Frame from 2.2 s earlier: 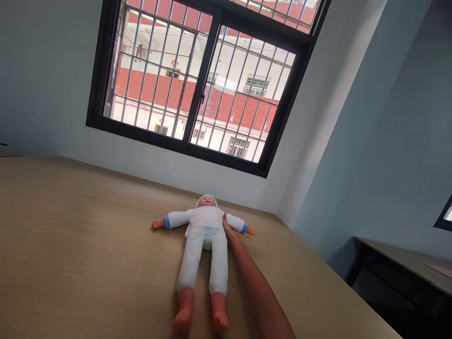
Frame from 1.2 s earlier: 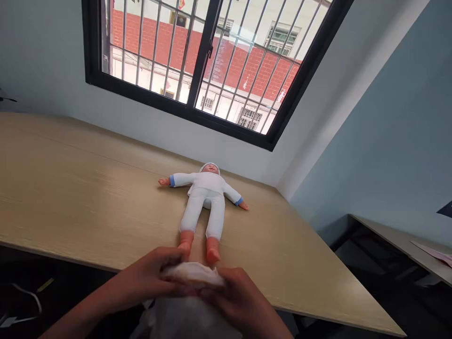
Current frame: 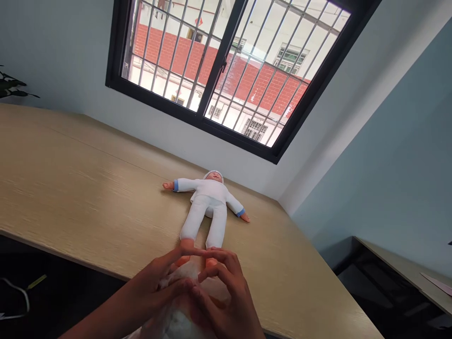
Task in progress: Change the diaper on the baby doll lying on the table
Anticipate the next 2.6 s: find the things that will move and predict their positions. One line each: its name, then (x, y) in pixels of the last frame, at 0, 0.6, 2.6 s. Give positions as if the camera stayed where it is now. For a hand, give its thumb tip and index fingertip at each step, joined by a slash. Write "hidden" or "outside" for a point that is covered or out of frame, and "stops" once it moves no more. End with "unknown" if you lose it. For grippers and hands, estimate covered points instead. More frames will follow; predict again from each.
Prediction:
left hand: (191, 281)/(198, 253) (191, 281)/(199, 248) (198, 195)/(214, 208)
right hand: (194, 289)/(196, 287) (209, 282)/(210, 267) unknown

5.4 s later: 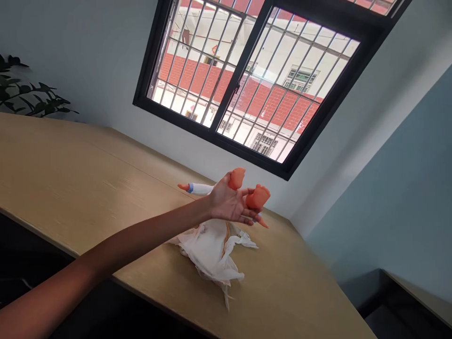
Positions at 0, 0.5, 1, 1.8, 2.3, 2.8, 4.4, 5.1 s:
baby doll in white outfit: (220, 203) (220, 211) (222, 214) (219, 217) (221, 218) (219, 220) (222, 215) (222, 215)
white diaper with orange band: (213, 247) (213, 247) (213, 247) (213, 247) (213, 247) (213, 247) (228, 219) (226, 218)
left hand: (241, 173)/(258, 193) (208, 231)/(221, 256) (203, 259)/(219, 271) (209, 277)/(213, 293) (197, 240)/(209, 238) (188, 235)/(201, 239) (208, 193)/(205, 207) (210, 205)/(203, 210)

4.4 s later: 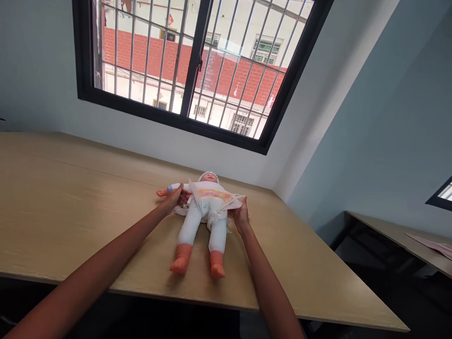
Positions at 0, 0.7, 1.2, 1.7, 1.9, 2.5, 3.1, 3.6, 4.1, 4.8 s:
left hand: (190, 183)/(190, 198) (195, 195)/(190, 200) (228, 210)/(227, 211) (227, 213)/(225, 217) (228, 213)/(224, 214) (231, 220)/(226, 217) (232, 207)/(228, 203) (236, 208)/(233, 207) (232, 203)/(228, 201) (237, 219)/(235, 218)
right hand: (242, 196)/(226, 201) (228, 203)/(230, 205) (226, 229)/(230, 225) (228, 215)/(234, 218) (230, 213)/(235, 218) (233, 206)/(232, 208) (237, 206)/(239, 211) (238, 205)/(239, 208) (237, 205)/(240, 203) (233, 199)/(236, 196)

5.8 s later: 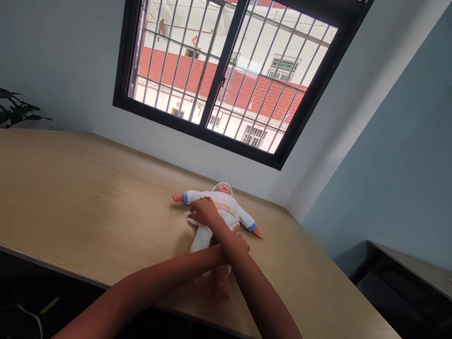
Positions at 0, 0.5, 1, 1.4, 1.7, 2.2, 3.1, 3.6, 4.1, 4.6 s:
right hand: (190, 216)/(194, 213) (206, 207)/(204, 201) (209, 204)/(209, 199) (206, 209)/(202, 207) (196, 211)/(200, 209) (211, 197)/(209, 202) (221, 207)/(220, 213) (234, 207)/(236, 206) (233, 214)/(236, 212) (242, 212)/(244, 211)

